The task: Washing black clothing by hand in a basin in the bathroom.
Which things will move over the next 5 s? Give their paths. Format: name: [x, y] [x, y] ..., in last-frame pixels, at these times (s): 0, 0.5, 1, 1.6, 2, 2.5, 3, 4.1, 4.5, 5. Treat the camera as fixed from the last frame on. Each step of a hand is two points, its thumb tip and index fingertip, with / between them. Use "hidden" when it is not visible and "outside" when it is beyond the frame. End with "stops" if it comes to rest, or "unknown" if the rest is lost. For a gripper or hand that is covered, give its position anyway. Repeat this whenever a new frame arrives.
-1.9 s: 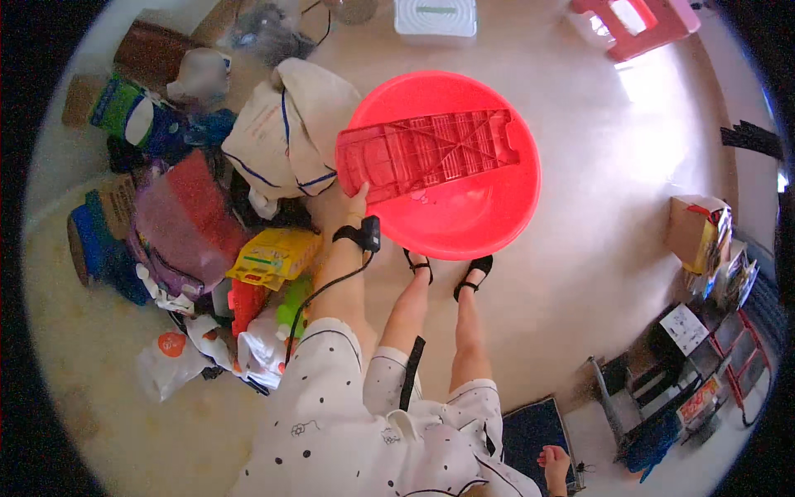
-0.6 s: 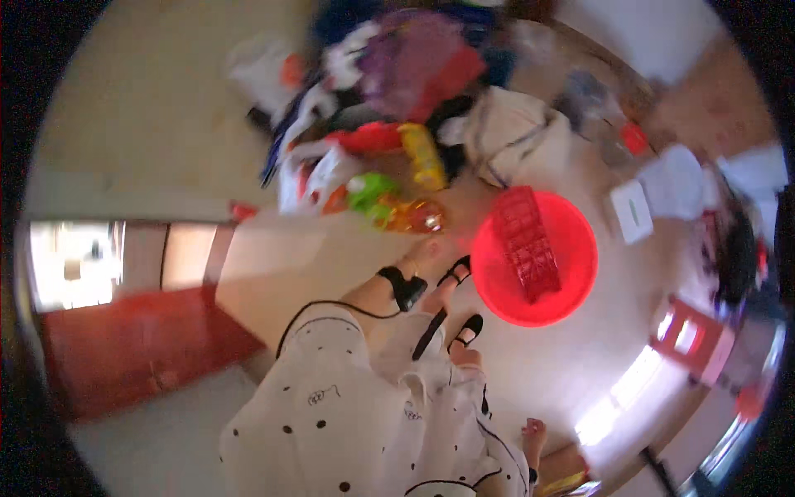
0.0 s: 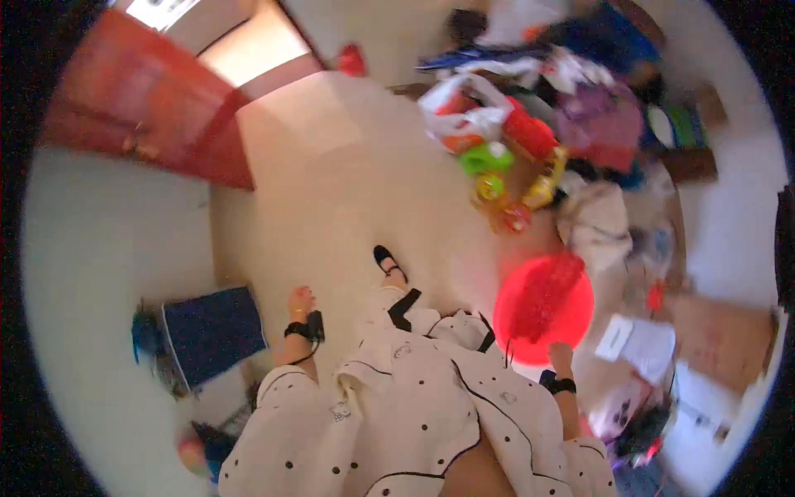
dark red wooden door with metal handle: [147, 106] [147, 106] [147, 106] [130, 108] [138, 103] [147, 109] [140, 70] outside stops
left hand: [304, 286]/[308, 285] [251, 247]/[253, 250] [200, 202]/[208, 201] [169, 208]/[171, 212] [211, 146]/[215, 150] [246, 101]/[249, 105] [220, 79]/[226, 81] [232, 27]/[234, 28] [236, 19]/[238, 20] [245, 3]/[247, 4]
right hand: [546, 350]/[548, 349] [459, 186]/[465, 194] [407, 80]/[414, 82] [287, 49]/[292, 50] [269, 40]/[272, 42] [269, 17]/[271, 19] [301, 6]/[303, 7] unknown

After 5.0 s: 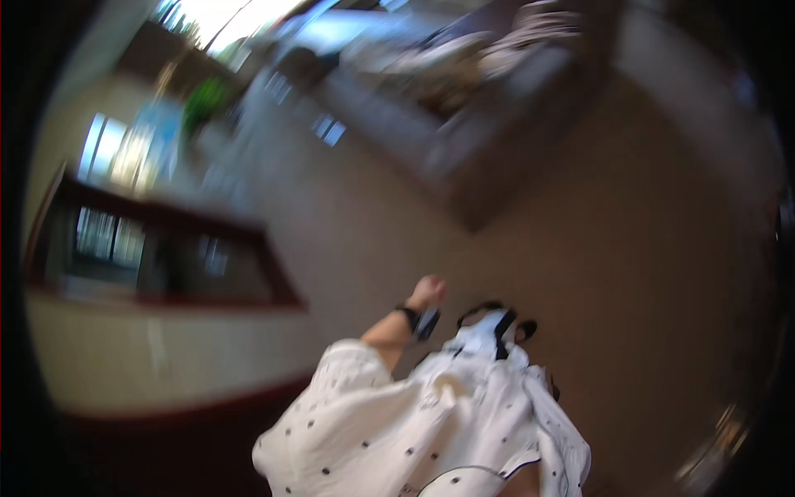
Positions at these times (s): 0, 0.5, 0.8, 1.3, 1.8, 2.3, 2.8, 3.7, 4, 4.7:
dark red wooden door with metal handle: [174, 466] [174, 466] [174, 466] [174, 466] [309, 476] outside outside hidden hidden hidden
left hand: [444, 285]/[445, 290] [541, 249]/[532, 245] [592, 268]/[587, 270] [548, 351]/[545, 347] [494, 381]/[494, 374] [487, 416]/[488, 411] [514, 351]/[513, 351] [650, 412]/[648, 407] [644, 348]/[644, 346] [733, 371]/[732, 367]

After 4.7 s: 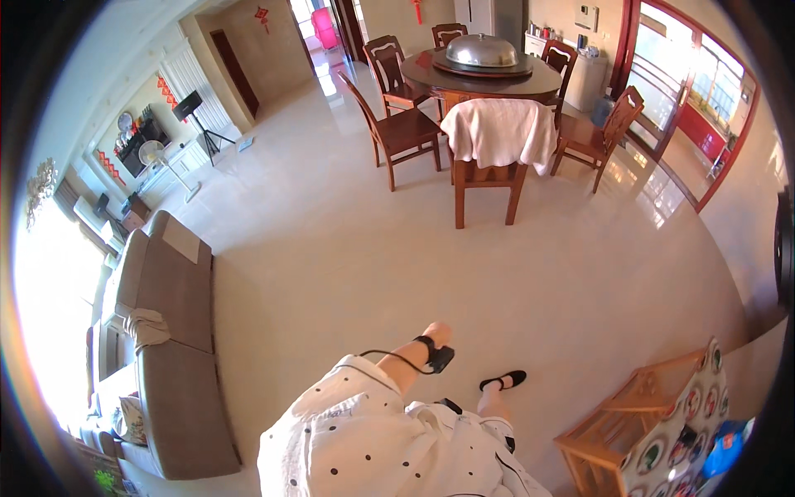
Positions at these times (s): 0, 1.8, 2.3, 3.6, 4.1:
left hand: [447, 340]/[443, 340] [630, 182]/[626, 184] [649, 155]/[648, 156] [666, 141]/[665, 143] [640, 119]/[639, 121]
right hand: [561, 461]/[561, 461] [707, 211]/[706, 212] [701, 247]/[700, 252] [699, 153]/[699, 155] [663, 115]/[662, 116]

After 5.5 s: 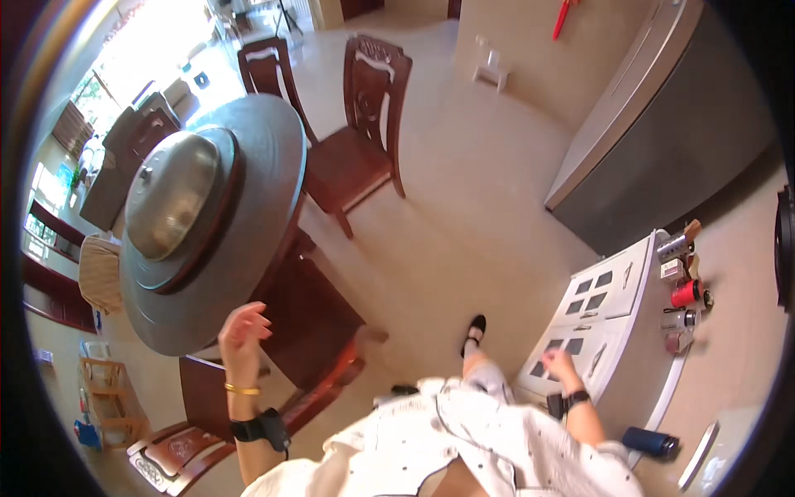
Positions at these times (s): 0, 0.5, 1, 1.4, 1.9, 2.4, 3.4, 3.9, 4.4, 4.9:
left hand: [260, 320]/[261, 309] [362, 141]/[360, 140] [396, 20]/[395, 20] [384, 7]/[381, 9] [369, 8]/[369, 10] [358, 34]/[358, 36] [427, 4]/[427, 7] outside outside outside
right hand: [542, 354]/[544, 357] [532, 157]/[530, 159] [566, 185]/[566, 188] [490, 80]/[491, 82] [425, 3]/[424, 4] outside outside outside outside outside

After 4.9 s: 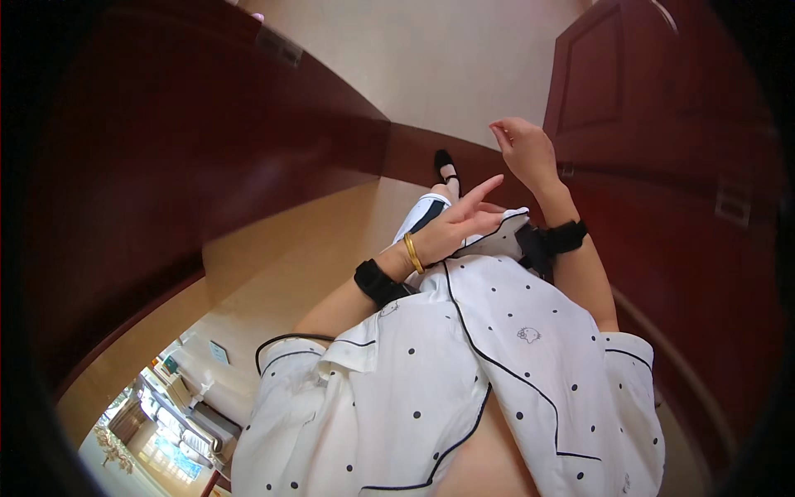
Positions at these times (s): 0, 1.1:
left hand: [494, 219]/[502, 182] [509, 197]/[521, 173]
right hand: [499, 129]/[500, 128] [525, 108]/[527, 109]

